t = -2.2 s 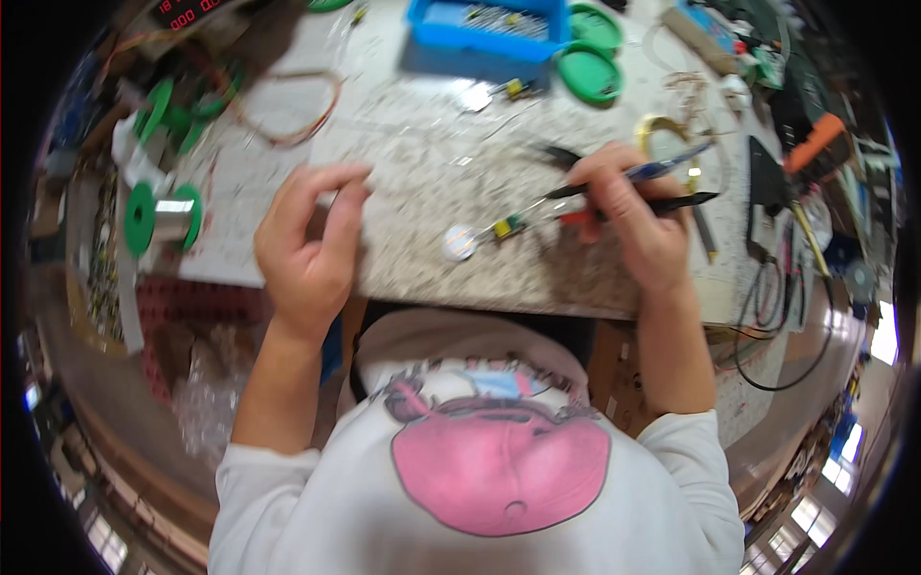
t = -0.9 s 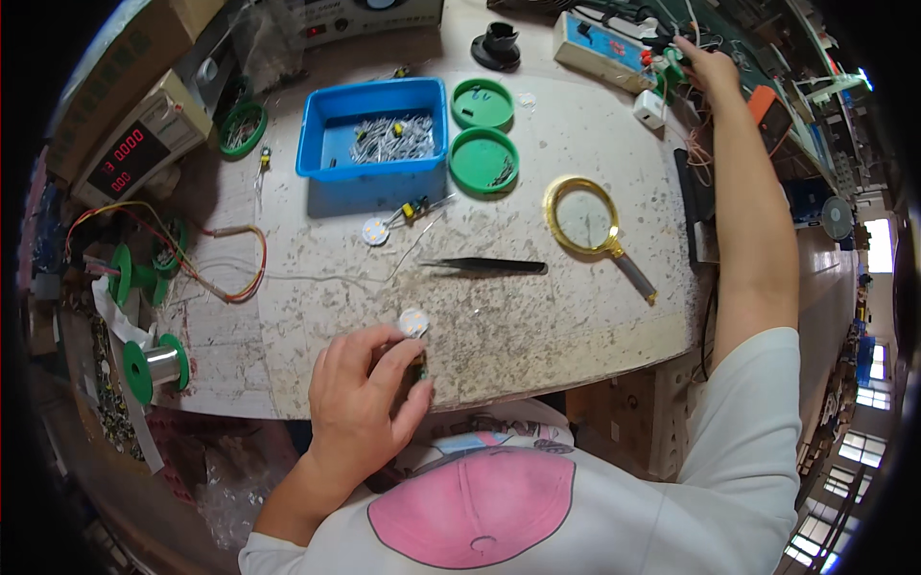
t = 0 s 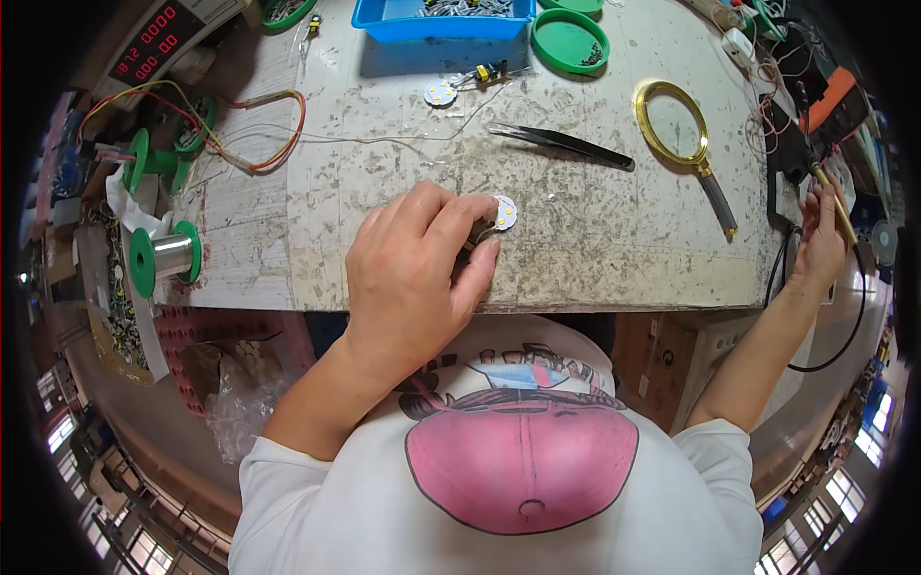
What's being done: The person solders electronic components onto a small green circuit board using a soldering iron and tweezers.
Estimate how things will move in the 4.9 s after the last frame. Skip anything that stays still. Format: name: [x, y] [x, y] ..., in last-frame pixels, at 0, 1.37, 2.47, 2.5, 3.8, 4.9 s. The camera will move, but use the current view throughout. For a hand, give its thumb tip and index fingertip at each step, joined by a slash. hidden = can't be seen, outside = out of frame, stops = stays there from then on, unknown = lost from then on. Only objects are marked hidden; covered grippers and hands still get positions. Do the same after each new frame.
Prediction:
gold-handled soldering iron: [830, 194] [638, 288] [584, 334] [584, 331] [607, 309] [596, 328]
right hand: [829, 188]/[825, 177] [649, 350]/[648, 273] [541, 361]/[573, 333] [543, 359]/[574, 331] [566, 332]/[590, 294] [555, 358]/[583, 318]

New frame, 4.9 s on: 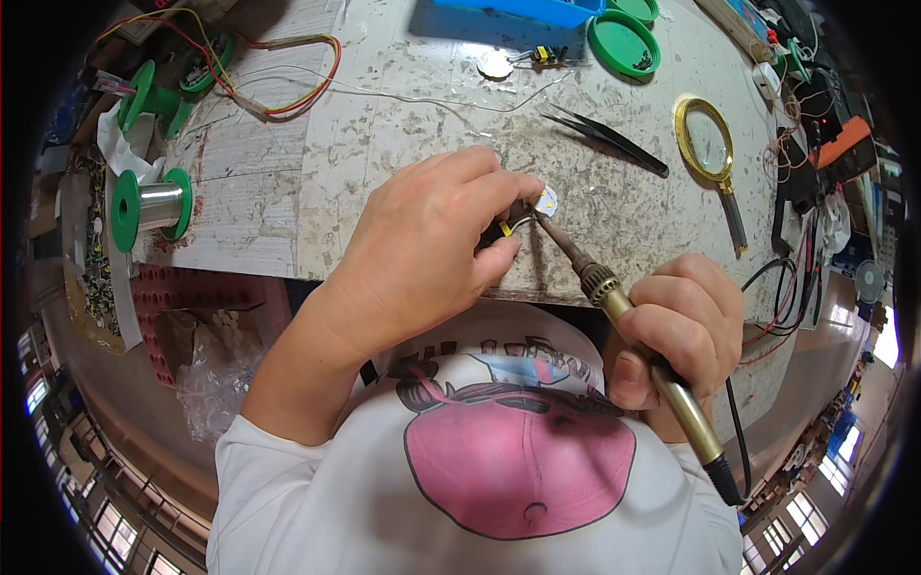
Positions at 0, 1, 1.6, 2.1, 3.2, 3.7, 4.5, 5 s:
gold-handled soldering iron: [633, 325] [636, 328] [724, 339] [748, 315] [773, 287] [776, 280] [770, 234] [766, 217]
small green circuit board with yellow transformer: [501, 230] [498, 232] [501, 246] [587, 247] [601, 271] stops
round white LED disc: [544, 200] [543, 202] [539, 202] hidden [686, 98] [693, 72] stops
left hand: [500, 237]/[532, 191] [495, 239]/[532, 190] [493, 254]/[531, 159] [571, 257]/[614, 191] [679, 113]/[678, 97] [624, 158]/[635, 141] [108, 243]/[106, 235] [106, 308]/[102, 304]
right hand: [598, 352]/[628, 313] [603, 369]/[631, 317] [719, 377]/[733, 332] [746, 342]/[755, 304] [771, 328]/[776, 282] [786, 318]/[769, 268] [768, 275]/[769, 230] [770, 269]/[771, 221]

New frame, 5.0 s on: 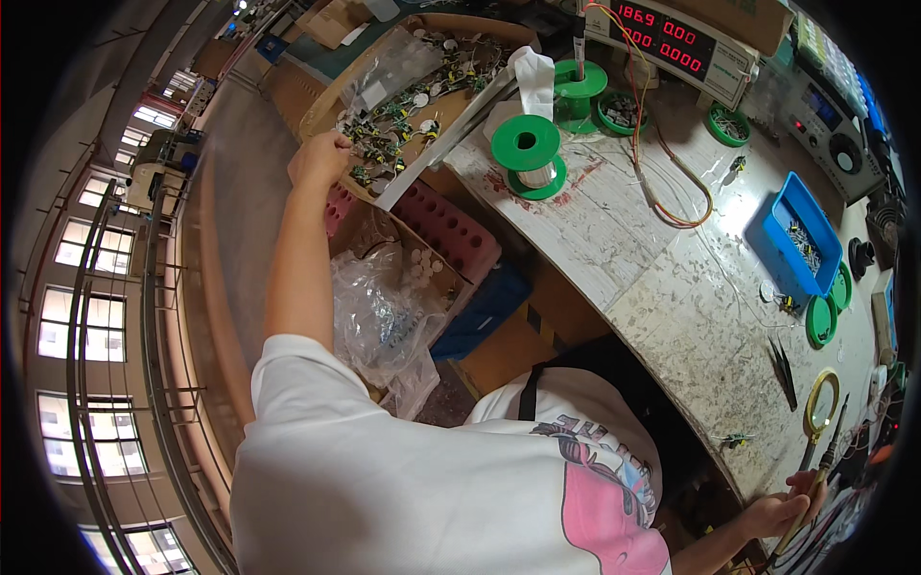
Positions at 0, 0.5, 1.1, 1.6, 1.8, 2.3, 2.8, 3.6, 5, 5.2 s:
gold-handled soldering iron: [822, 471] [816, 478] [806, 486] [800, 491] [799, 488] [805, 481] [806, 483] [791, 476] [779, 480] [775, 475]
small green circuit board with yellow transformer: [732, 440] [732, 440] [732, 440] [732, 440] [732, 440] [732, 440] [732, 440] [728, 422] [718, 398] [719, 399]
left hand: [345, 151]/[343, 145] [350, 155]/[347, 145] [320, 148]/[321, 142] [319, 153]/[319, 142] [312, 155]/[314, 146] [377, 137]/[378, 125] [730, 410]/[743, 390] [712, 418]/[725, 409] [703, 400]/[718, 392] [704, 400]/[717, 392]
right hand: [804, 506]/[823, 478] [801, 506]/[820, 479] [784, 509]/[808, 481] [775, 520]/[800, 492] [774, 520]/[799, 494] [782, 521]/[806, 492] [784, 510]/[810, 486] [758, 494]/[787, 472] [753, 513]/[787, 474] [759, 508]/[780, 468]

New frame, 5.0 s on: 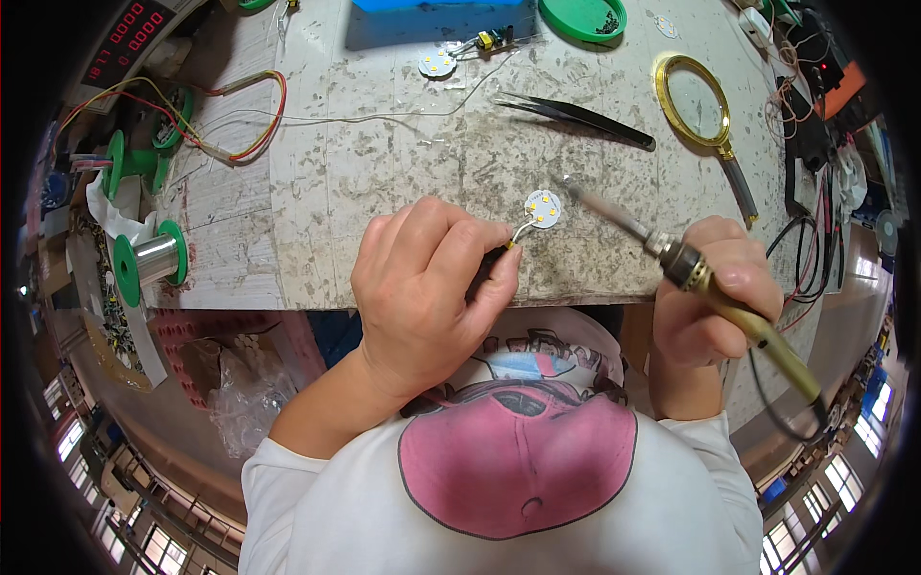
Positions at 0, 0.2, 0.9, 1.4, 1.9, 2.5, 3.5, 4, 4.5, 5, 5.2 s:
gold-handled soldering iron: [708, 289] [693, 288] [679, 275] [672, 277] [689, 284] [570, 155] [562, 170] [564, 162] [579, 167] [682, 316] [669, 315]
left hand: [500, 255]/[498, 239] [501, 254]/[498, 240] [500, 257]/[498, 240] [500, 255]/[498, 238] [501, 252]/[499, 235] [500, 253]/[507, 224] [502, 243]/[506, 219] [510, 238]/[508, 222] [503, 236]/[509, 223] [499, 227]/[510, 218] [503, 223]/[510, 215]
right hand: [695, 372]/[718, 269] [698, 364]/[696, 266] [681, 333]/[669, 255] [668, 331]/[664, 261] [702, 352]/[694, 266] [541, 226]/[545, 183] [552, 235]/[540, 206] [548, 235]/[541, 196] [565, 233]/[557, 189] [680, 408]/[693, 303] [664, 405]/[676, 300]

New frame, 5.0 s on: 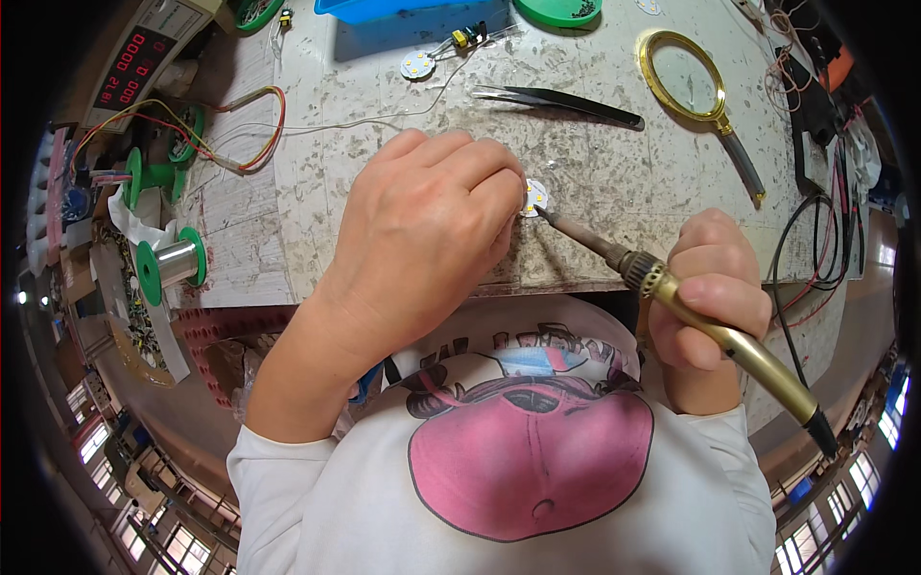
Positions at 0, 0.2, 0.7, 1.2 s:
gold-handled soldering iron: [673, 298] [658, 297] [652, 290] [645, 303]
right hand: [674, 397]/[685, 283] [655, 394]/[667, 281] [645, 385]/[657, 274] [631, 382]/[652, 285]

